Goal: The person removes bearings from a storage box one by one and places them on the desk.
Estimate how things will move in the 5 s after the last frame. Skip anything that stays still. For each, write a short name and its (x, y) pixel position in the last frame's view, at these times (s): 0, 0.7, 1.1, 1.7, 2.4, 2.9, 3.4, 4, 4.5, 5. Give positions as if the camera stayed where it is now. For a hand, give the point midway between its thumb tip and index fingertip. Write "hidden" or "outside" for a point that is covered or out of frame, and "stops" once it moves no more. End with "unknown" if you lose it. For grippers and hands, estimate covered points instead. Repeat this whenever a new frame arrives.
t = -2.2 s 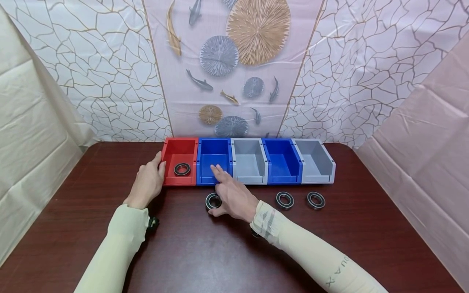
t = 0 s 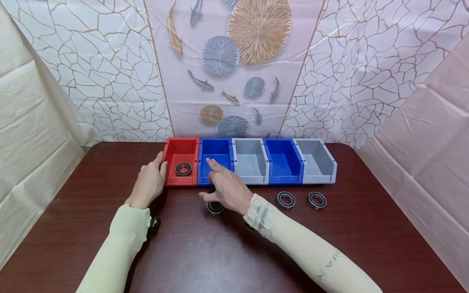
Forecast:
right hand: (209, 189) (202, 175) (200, 169) (199, 165) (193, 163) (192, 163) (190, 163) (190, 167) (190, 168) (189, 171)

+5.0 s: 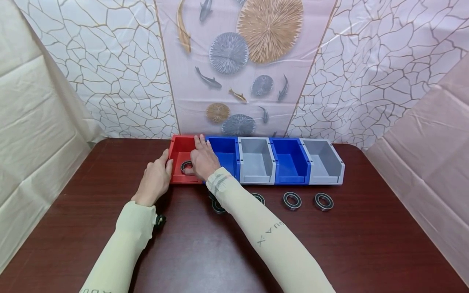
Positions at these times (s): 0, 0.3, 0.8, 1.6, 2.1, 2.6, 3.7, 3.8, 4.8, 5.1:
black and silver ball bearing: (189, 168) (189, 168) (188, 168) (189, 168) (190, 168) (189, 166) (190, 162) (190, 162) (185, 168) (183, 177)
right hand: (194, 169) (194, 168) (195, 164) (195, 162) (194, 163) (193, 167) (195, 165) (195, 166) (193, 175) (191, 181)

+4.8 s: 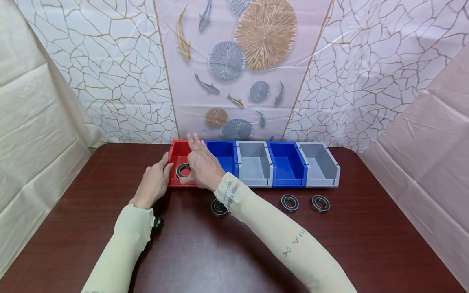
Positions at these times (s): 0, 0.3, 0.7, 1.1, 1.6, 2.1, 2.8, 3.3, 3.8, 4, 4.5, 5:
black and silver ball bearing: (185, 171) (183, 180) (181, 191) (181, 200) (182, 206) (182, 210) stops
left hand: (176, 158) (175, 158) (176, 159) (175, 158) (175, 158) (175, 158) (176, 158) (176, 158) (174, 157) (172, 155) (184, 149) (184, 151)
right hand: (192, 178) (190, 184) (190, 197) (189, 205) (190, 211) (191, 216) (189, 218) (185, 212) (198, 196) (211, 188) (271, 163) (313, 158)

